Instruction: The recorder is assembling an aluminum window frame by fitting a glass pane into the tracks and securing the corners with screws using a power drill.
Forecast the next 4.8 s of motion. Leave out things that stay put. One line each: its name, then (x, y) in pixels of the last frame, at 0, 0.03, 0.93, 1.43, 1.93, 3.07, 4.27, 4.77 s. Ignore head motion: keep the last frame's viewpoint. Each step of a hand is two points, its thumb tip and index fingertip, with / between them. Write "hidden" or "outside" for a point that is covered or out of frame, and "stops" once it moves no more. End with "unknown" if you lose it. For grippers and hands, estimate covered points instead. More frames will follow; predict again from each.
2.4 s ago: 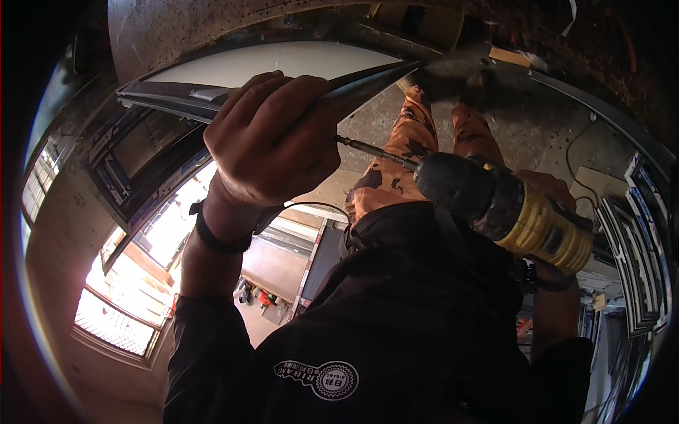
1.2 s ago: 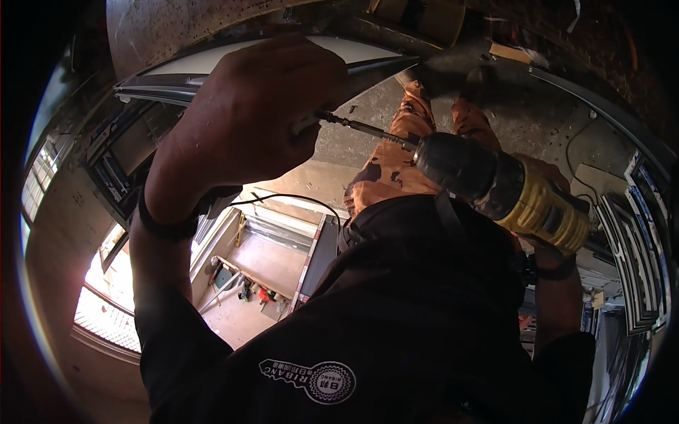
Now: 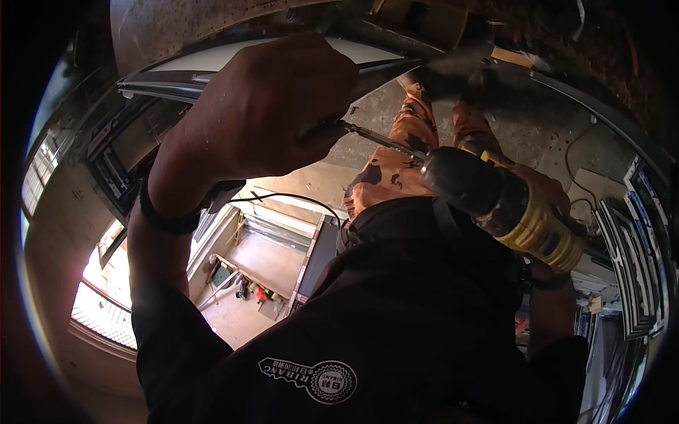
yellow and black cordless drill: (516, 207) (513, 206) (507, 214) (506, 213) (497, 220) (514, 217) (509, 220) (502, 215)
dark aluminum window frame with frosted glass: (276, 66) (275, 66) (282, 64) (271, 67) (263, 69) (271, 72) (306, 63) (303, 66)
left hand: (320, 118)/(337, 100) (320, 118)/(337, 100) (282, 133)/(320, 52) (288, 133)/(299, 72) (298, 145)/(301, 73) (273, 135)/(283, 73) (312, 134)/(293, 74) (293, 154)/(300, 82)
right hand: (488, 218)/(500, 169) (488, 219)/(499, 168) (485, 232)/(501, 179) (483, 235)/(505, 175) (486, 236)/(502, 177) (493, 247)/(519, 191) (491, 246)/(520, 186) (487, 234)/(509, 180)

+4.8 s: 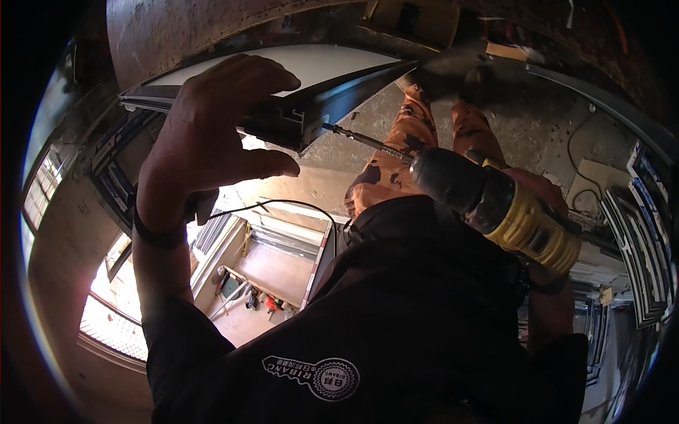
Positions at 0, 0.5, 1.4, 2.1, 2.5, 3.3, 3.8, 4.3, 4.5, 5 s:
yellow and black cordless drill: (501, 205) (528, 191) (557, 196) (536, 201) (538, 196) (531, 189) (546, 201) (576, 216) (564, 216) (560, 206)
dark aluminum window frame with frosted glass: (292, 70) (249, 82) (228, 84) (230, 80) (237, 74) (219, 80) (227, 81) (228, 79) (229, 77) (252, 70)
left hand: (287, 154)/(289, 85) (288, 122)/(287, 80) (295, 121)/(292, 75) (289, 119)/(288, 76) (292, 116)/(287, 78) (286, 110)/(283, 70) (271, 106)/(254, 81) (273, 114)/(258, 86) (273, 117)/(260, 88) (279, 110)/(265, 84)
right hand: (487, 226)/(505, 168) (498, 206)/(509, 155) (511, 211)/(527, 170) (503, 190)/(516, 155) (505, 202)/(515, 157) (499, 195)/(511, 150) (504, 237)/(532, 154) (520, 225)/(542, 183) (514, 212)/(535, 173) (509, 212)/(537, 166)

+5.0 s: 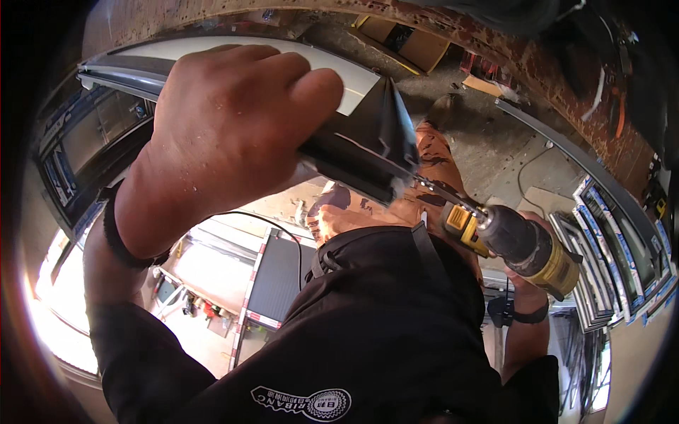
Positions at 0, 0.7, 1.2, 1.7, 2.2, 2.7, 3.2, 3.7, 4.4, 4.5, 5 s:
yellow and black cordless drill: (534, 252) (516, 259) (535, 260) (525, 268) (499, 265) (506, 252) (506, 252) (488, 247) (510, 226) (555, 223) hidden
dark aluminum window frame with frosted glass: (276, 74) (289, 78) (260, 82) (259, 80) (274, 74) (256, 73) (250, 76) (268, 62) (268, 61) (226, 59) (189, 97)
left hand: (295, 136)/(298, 103) (288, 131)/(292, 102) (289, 130)/(293, 89) (286, 136)/(288, 105) (282, 139)/(278, 104) (271, 128)/(274, 96) (272, 130)/(277, 102) (273, 138)/(270, 114) (294, 142)/(292, 119) (314, 141)/(332, 93) (237, 35)/(126, 39)
right hand: (490, 255)/(517, 215) (486, 258)/(491, 232) (488, 248)/(504, 230) (495, 249)/(512, 235) (496, 238)/(516, 223) (503, 236)/(521, 221) (500, 235)/(516, 219) (492, 227)/(493, 215) (494, 243)/(504, 212) (532, 239)/(534, 207) unknown

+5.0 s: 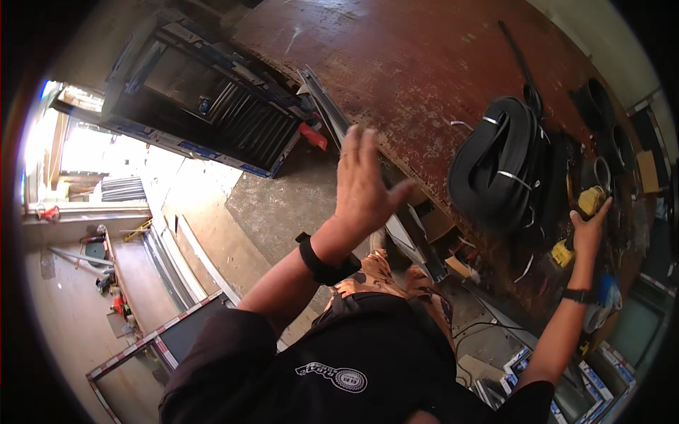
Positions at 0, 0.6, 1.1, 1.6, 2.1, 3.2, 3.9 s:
yellow and black cordless drill: (581, 217) (569, 202) stops
dark aluminum window frame with frosted glass: (377, 191) (324, 200) (282, 197) (222, 197) (246, 185) (207, 219) (240, 90)
left hand: (410, 187)/(381, 134) (282, 183)/(248, 151) (234, 178)/(214, 150) (174, 223)/(169, 182) (185, 216)/(187, 176) (193, 259)/(189, 249) (135, 127)/(146, 120)
right hand: (576, 212)/(609, 198) (565, 198)/(584, 187) (445, 166)/(444, 132) (312, 170)/(332, 121) (288, 159)/(298, 133) (253, 161)/(254, 162) (282, 92)/(302, 79)

